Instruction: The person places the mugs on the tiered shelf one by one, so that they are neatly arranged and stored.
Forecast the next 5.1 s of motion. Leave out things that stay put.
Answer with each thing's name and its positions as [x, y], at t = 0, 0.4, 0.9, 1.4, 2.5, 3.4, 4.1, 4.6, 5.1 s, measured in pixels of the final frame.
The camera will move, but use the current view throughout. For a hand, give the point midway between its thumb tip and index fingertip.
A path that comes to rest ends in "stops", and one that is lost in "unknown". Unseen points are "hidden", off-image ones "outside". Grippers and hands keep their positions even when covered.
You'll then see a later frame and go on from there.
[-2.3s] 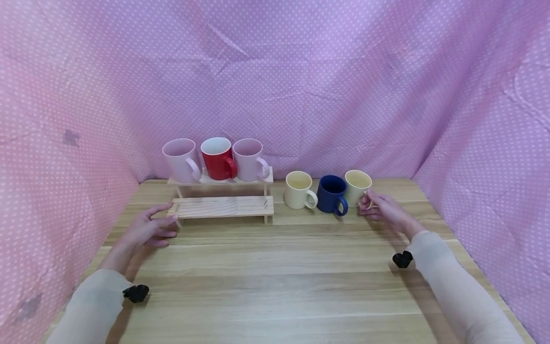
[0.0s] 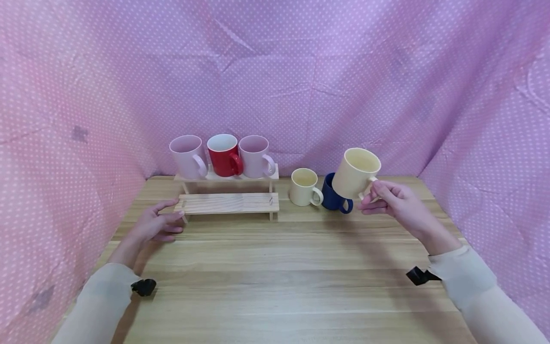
pale yellow mug: [357, 173] [323, 177] [259, 187] [207, 196] [194, 194] stops
right hand: [370, 194] [340, 199] [272, 205] [216, 212] [200, 207] [198, 208] [205, 199] [232, 198] [302, 190]

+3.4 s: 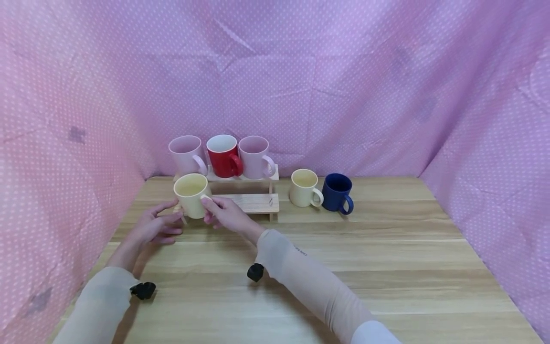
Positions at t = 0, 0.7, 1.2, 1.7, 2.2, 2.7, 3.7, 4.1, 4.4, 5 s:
dark blue mug: [337, 192] [337, 192] [337, 192] [337, 192] [337, 192] [337, 192] [337, 190] [336, 190] [336, 189] [338, 181]
right hand: [198, 208] [205, 200] [232, 199] [302, 190] [363, 179] [356, 195] [346, 205] [347, 204] [347, 203] [358, 201]

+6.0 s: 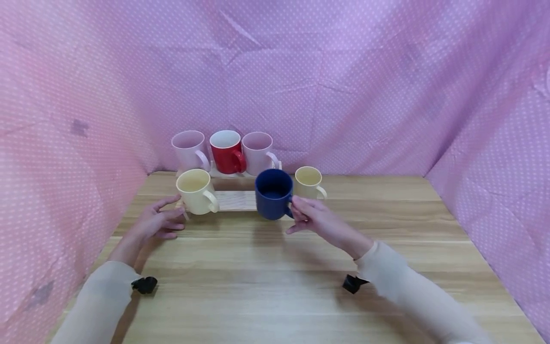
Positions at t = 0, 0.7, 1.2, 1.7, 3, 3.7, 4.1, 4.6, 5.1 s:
dark blue mug: [274, 193] [237, 191] [232, 191] stops
right hand: [293, 209] [250, 201] [243, 202] [242, 202] [290, 182] [327, 188] [323, 192] [313, 193] [314, 195]

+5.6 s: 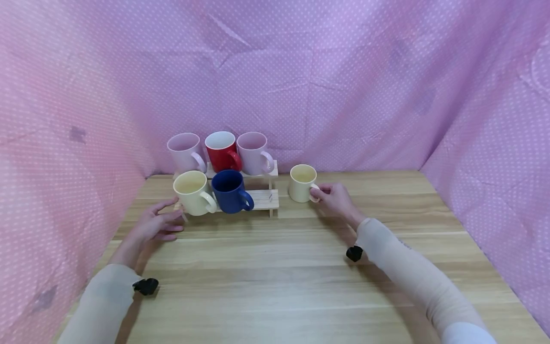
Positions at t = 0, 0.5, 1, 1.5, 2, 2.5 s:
pale yellow mug: [302, 183] [299, 184] [287, 191] [262, 192] [259, 188] [259, 189]
right hand: [310, 192] [311, 193] [301, 201] [275, 201] [269, 198] [269, 198]

